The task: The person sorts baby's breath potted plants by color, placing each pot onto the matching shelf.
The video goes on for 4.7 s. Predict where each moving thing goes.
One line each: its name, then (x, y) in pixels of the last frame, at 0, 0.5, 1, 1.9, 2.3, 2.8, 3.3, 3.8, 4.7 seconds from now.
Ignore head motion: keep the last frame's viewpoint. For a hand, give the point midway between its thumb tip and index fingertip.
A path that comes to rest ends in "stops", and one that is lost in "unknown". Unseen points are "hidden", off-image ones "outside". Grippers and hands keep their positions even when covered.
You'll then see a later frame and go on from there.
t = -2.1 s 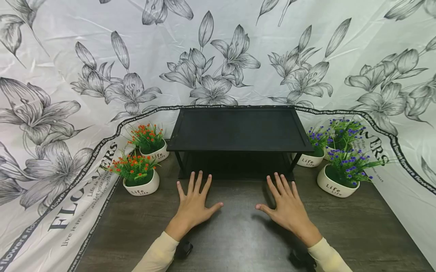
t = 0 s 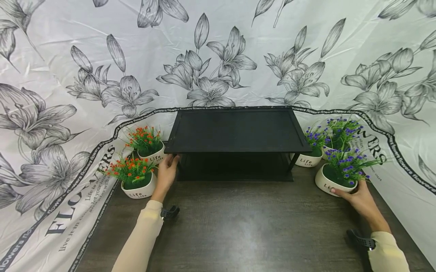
white pot of purple flowers: (339, 177) (339, 177) (339, 177) (343, 161) (345, 145) (338, 124) (311, 107) (283, 100) (227, 100)
right hand: (338, 176) (343, 179) (343, 179) (340, 164) (344, 151) (341, 130) (314, 113) (288, 102) (230, 97)

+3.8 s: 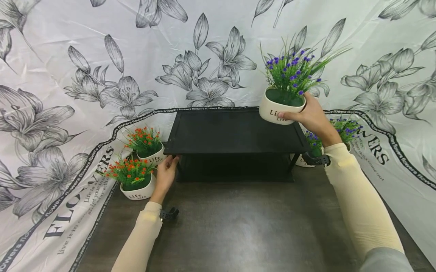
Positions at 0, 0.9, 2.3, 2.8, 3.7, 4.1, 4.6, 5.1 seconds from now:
white pot of purple flowers: (283, 100) (227, 100) (195, 120) stops
right hand: (288, 102) (230, 98) (197, 117) (199, 115) (260, 109) (308, 114) (346, 140) (326, 151)

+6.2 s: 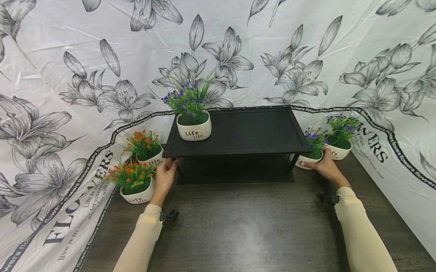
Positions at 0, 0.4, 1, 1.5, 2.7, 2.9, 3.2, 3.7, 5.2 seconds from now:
white pot of purple flowers: (312, 155) (311, 156) (311, 156) (313, 156) (331, 140) (335, 137) (341, 130) (349, 119) (331, 98)
right hand: (311, 156) (310, 153) (310, 153) (314, 153) (338, 137) (341, 135) (348, 129) (357, 118) (338, 96)

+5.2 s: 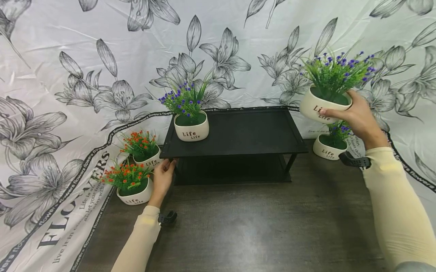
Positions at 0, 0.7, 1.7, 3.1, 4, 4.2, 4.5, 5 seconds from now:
white pot of purple flowers: (327, 99) (298, 98) (253, 105) (233, 122) stops
right hand: (335, 97) (300, 98) (256, 102) (236, 120) (248, 116) (259, 116) (274, 116) (300, 120)

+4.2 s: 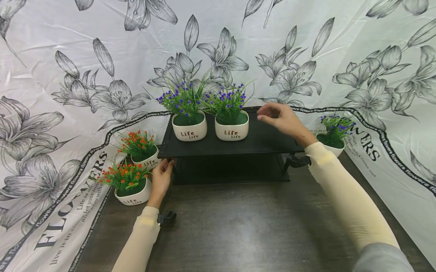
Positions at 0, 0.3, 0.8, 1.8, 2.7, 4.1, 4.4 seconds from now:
right hand: (256, 115) (271, 115) (298, 120) (335, 137) (345, 143) (330, 148) (330, 146)

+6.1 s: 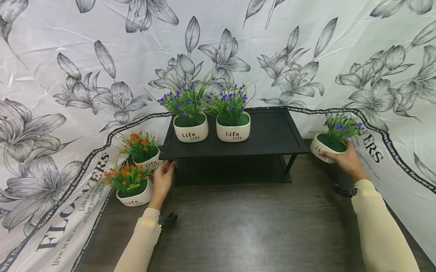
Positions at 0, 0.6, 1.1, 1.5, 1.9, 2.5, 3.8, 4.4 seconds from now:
white pot of purple flowers: (330, 145) (332, 133) (333, 126) (333, 123) (328, 118) (312, 115) (277, 121) (277, 121)
right hand: (334, 144) (336, 132) (334, 126) (336, 123) (331, 118) (318, 112) (278, 119) (287, 115)

